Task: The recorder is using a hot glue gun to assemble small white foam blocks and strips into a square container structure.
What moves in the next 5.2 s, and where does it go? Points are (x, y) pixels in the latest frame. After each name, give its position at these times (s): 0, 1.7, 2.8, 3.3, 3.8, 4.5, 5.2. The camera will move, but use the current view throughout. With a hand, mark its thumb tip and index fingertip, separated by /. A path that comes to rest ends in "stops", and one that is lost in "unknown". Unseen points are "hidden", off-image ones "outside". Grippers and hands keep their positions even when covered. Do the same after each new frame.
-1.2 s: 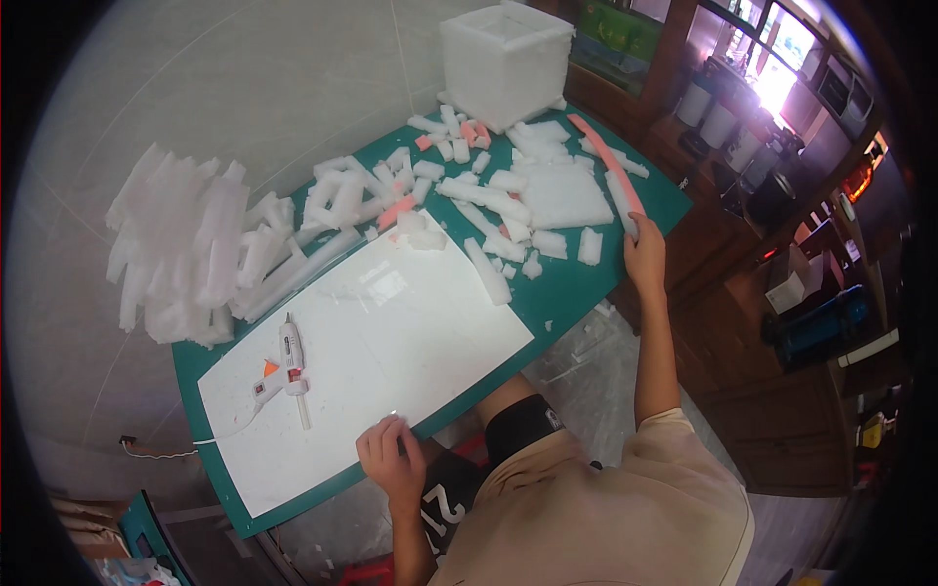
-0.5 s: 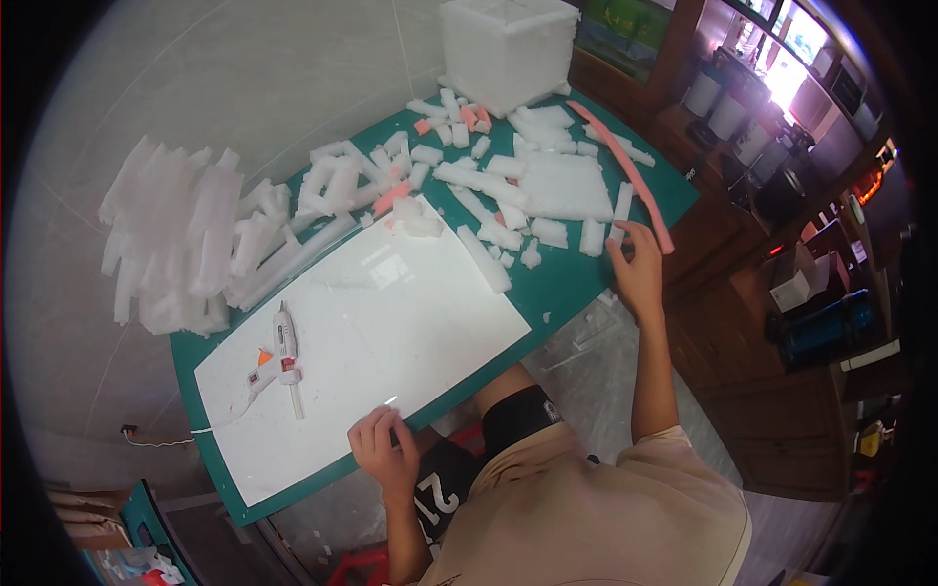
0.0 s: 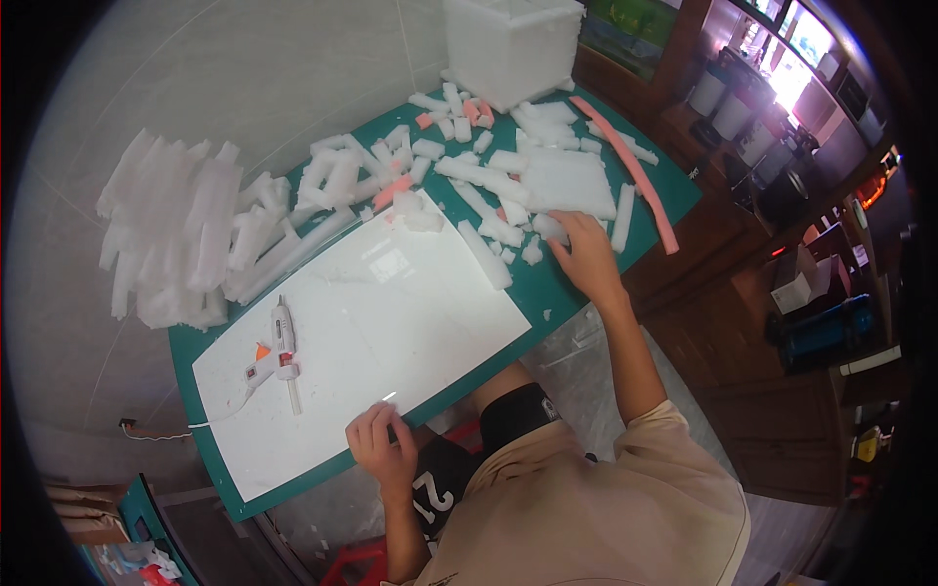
left hand: (392, 417)/(390, 411) (397, 414)/(392, 408) (272, 400)/(263, 383) (268, 391)/(257, 380) (289, 396)/(268, 374) (437, 397)/(429, 388) (458, 451)/(449, 445)
right hand: (557, 241)/(558, 219) (552, 243)/(552, 220) (557, 241)/(559, 221) (553, 251)/(561, 223) (562, 243)/(563, 214) (580, 248)/(570, 230) (546, 50)/(526, 27)

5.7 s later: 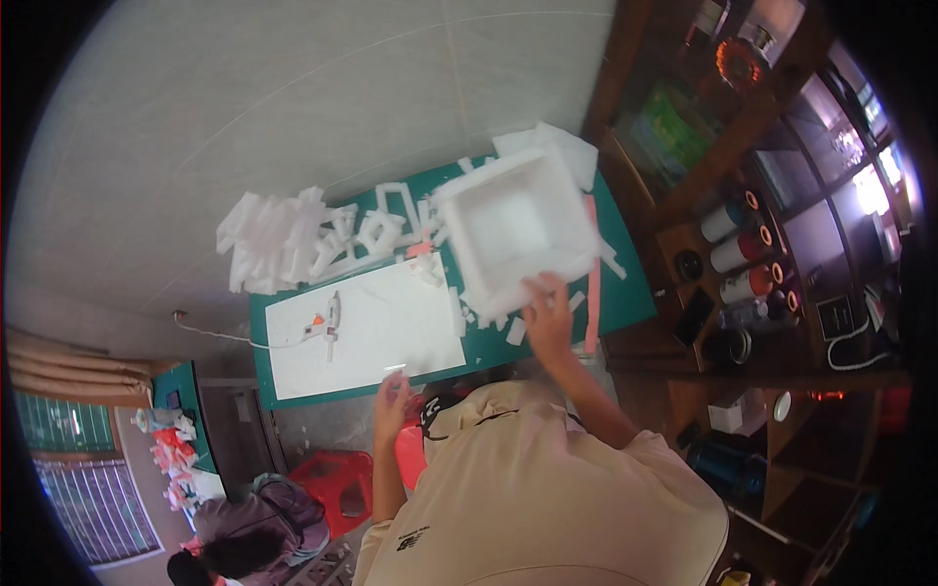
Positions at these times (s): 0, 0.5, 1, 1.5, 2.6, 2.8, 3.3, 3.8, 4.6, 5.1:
long pink foam strip: (594, 286) (594, 286) (594, 286) (594, 267) (632, 276) stops
thin white foam strip: (575, 302) (575, 302) (575, 302) (575, 302) (575, 302) (575, 302) (575, 302) (575, 302) (575, 302) (569, 328)
white foam box: (517, 230) (438, 311) (362, 330) (369, 326) (408, 312) (411, 311) (541, 306) (568, 320) (588, 123) (590, 167)
left hand: (405, 386)/(401, 373) (418, 370)/(398, 354) (370, 397)/(359, 380) (376, 398)/(367, 380) (394, 382)/(384, 362) (398, 380)/(387, 360) (488, 350)/(469, 322) (520, 379)/(498, 329) (430, 415)/(420, 399) (435, 396)/(434, 385)
right hand: (530, 306)/(525, 284) (489, 381)/(470, 369) (538, 335)/(538, 313) (589, 331)/(600, 324) (633, 341)/(638, 338) (630, 345)/(644, 338) (544, 349)/(534, 332) (562, 327)/(547, 322) (589, 223)/(563, 221) (588, 316)/(582, 311)

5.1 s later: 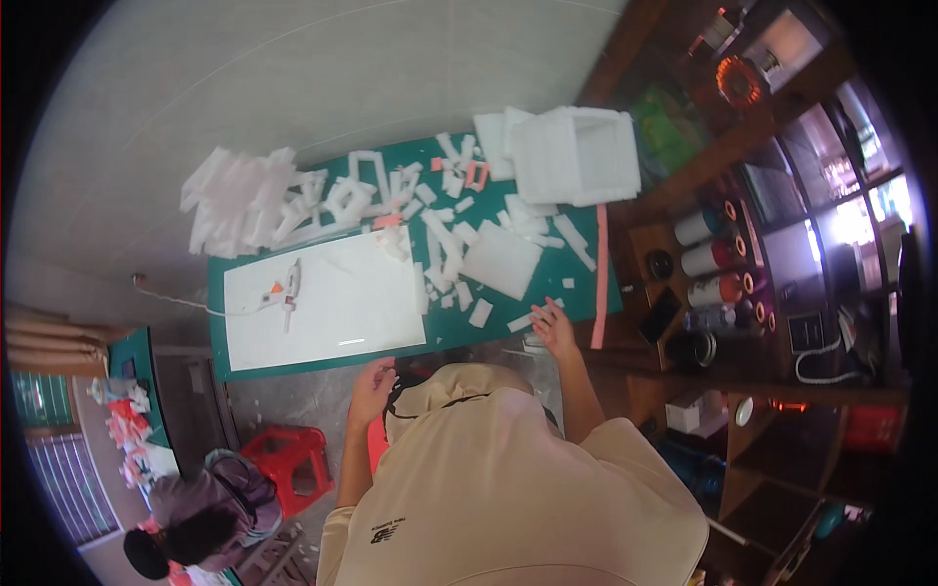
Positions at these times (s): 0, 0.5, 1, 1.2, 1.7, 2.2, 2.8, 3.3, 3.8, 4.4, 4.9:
white hot glue gun: (287, 293) (287, 293) (287, 293) (287, 293) (287, 293) (287, 293) (287, 293) (287, 293) (287, 293) (298, 300) (244, 306)
thick white foam strip: (443, 237) (443, 237) (443, 237) (444, 235) (481, 283) (427, 353) (397, 370) (435, 281) (469, 207) stops
left hand: (394, 374)/(393, 362) (397, 383)/(397, 372) (384, 395)/(383, 385) (382, 400)/(381, 390) (395, 374)/(391, 356) (397, 352)/(384, 331) (392, 380)/(374, 361) (368, 371)/(366, 362) (290, 331)/(283, 318) (281, 314)/(277, 298) (235, 325)/(228, 315)
right hand: (554, 305)/(547, 299) (548, 310)/(554, 300) (470, 267)/(477, 254) (457, 261)/(467, 251) (500, 317)/(497, 311) (466, 369)/(457, 368) (415, 381)/(408, 372) (420, 330)/(420, 315) (495, 248)/(511, 226) (444, 261)/(454, 241) (405, 258)/(410, 239)

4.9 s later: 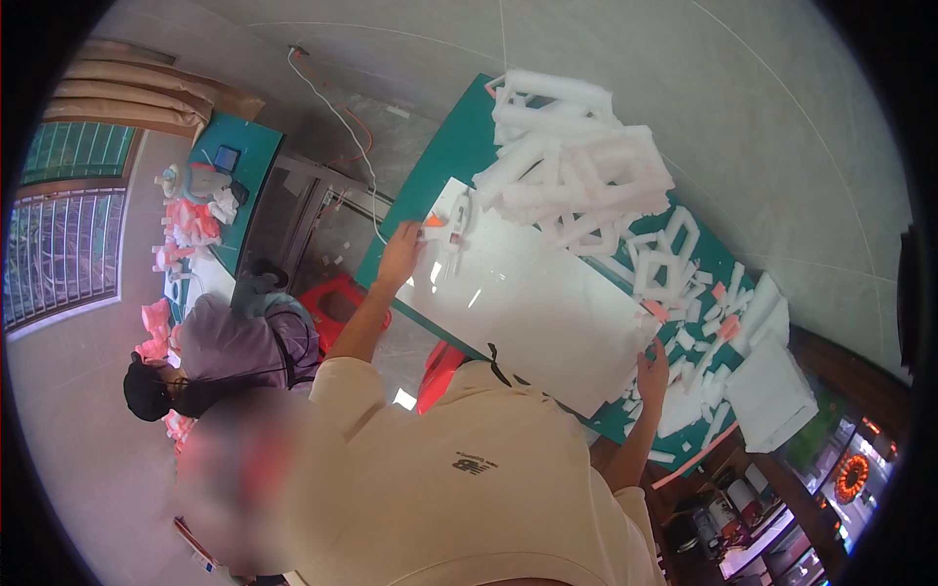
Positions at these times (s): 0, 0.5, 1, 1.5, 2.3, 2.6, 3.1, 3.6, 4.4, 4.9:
white hot glue gun: (448, 230) (454, 210) stops
rectangular white foam frame: (619, 166) (619, 166) (615, 178) (628, 313) (610, 380) (607, 405) (607, 436) (599, 449) (585, 467) (575, 471)
left hand: (425, 246)/(422, 227) (432, 219)/(423, 201) (607, 200)/(619, 173) (606, 342)/(620, 326) (603, 415)/(614, 384) (629, 438)/(641, 410) (636, 459)/(644, 447) (626, 474)/(630, 466) (611, 495)/(614, 489) (598, 497)/(599, 488)
right hand: (641, 356)/(656, 339) (622, 359)/(637, 341) (611, 356)/(628, 338) (619, 374)/(642, 347) (640, 416)/(641, 399) (642, 445)/(639, 427) (644, 469)/(652, 451) (634, 481)/(640, 468) (625, 497)/(622, 489) (615, 500)/(610, 494)

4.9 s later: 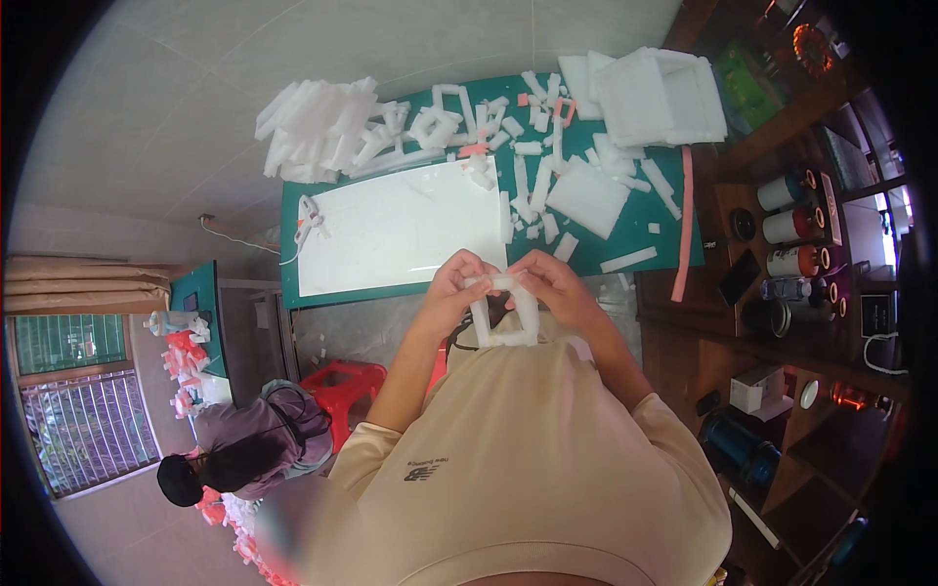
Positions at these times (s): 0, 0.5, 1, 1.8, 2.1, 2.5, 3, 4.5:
rectangular white foam frame: (504, 311) (502, 312) (496, 309) (495, 302) (517, 277) (523, 280) (494, 296) (466, 269)
left hand: (491, 283)/(482, 274) (484, 284)/(474, 275) (469, 286)/(470, 271) (471, 270)/(471, 255) (487, 279)/(479, 245) (517, 314)/(512, 292) (495, 293)/(498, 289) (464, 274)/(451, 258)
right hand: (522, 277)/(512, 276) (522, 278)/(512, 277) (515, 281)/(505, 270) (531, 271)/(527, 251) (553, 241)/(555, 229) (537, 260)/(542, 238) (505, 306)/(489, 283) (475, 285)/(478, 268)

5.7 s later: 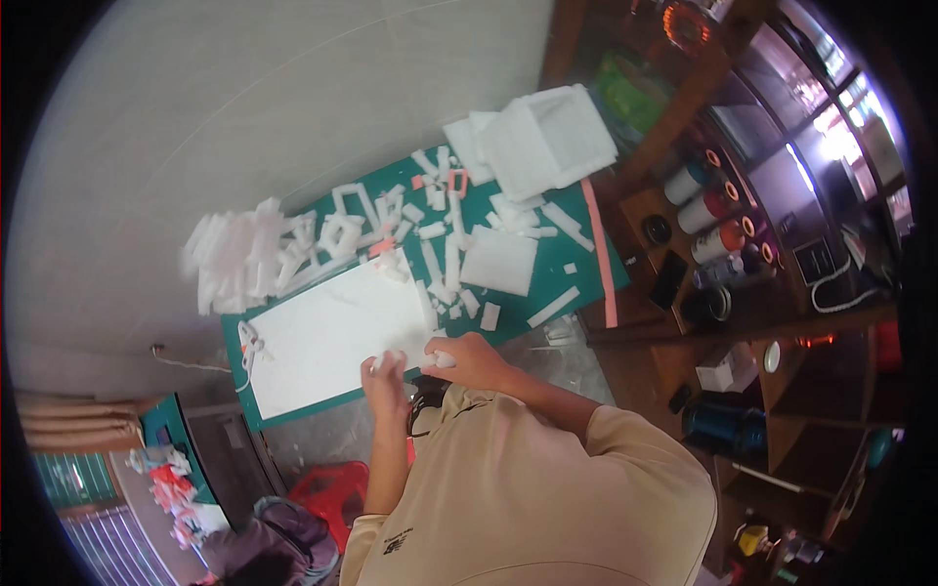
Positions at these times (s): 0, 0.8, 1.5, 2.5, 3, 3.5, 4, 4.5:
rectangular white foam frame: (418, 360) (447, 355) (450, 340) (445, 335) (448, 338) (450, 337) (456, 333) (507, 314)
left hand: (391, 356)/(379, 355) (440, 384)/(437, 367) (442, 381)/(436, 360) (444, 359)/(431, 353) (450, 362)/(433, 356) (446, 367)/(433, 355) (442, 362)/(438, 349) (416, 362)/(412, 359)
right hand: (428, 371)/(430, 351) (445, 320)/(445, 331) (443, 355)/(442, 349) (438, 343)/(434, 325) (444, 339)/(440, 324) (446, 342)/(444, 327) (453, 335)/(452, 326) (496, 294)/(495, 282)

